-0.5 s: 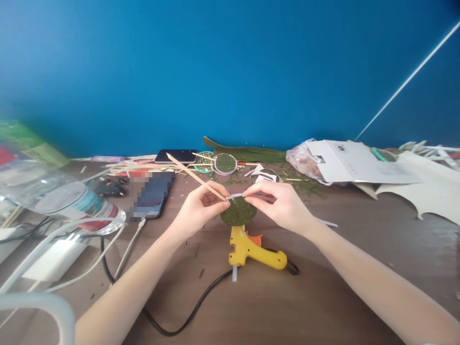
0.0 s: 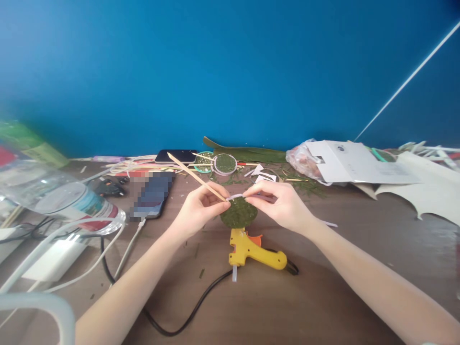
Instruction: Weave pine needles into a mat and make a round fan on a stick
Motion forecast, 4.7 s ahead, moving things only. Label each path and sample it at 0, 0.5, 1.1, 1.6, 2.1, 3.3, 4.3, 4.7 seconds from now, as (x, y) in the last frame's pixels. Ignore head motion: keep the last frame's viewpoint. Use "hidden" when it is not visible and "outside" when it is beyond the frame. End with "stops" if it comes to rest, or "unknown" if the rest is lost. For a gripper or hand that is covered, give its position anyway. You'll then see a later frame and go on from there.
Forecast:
thin wooden stick: (197, 177) (198, 177) (199, 177) (199, 177) (193, 176) (192, 176) (197, 189) (198, 191)

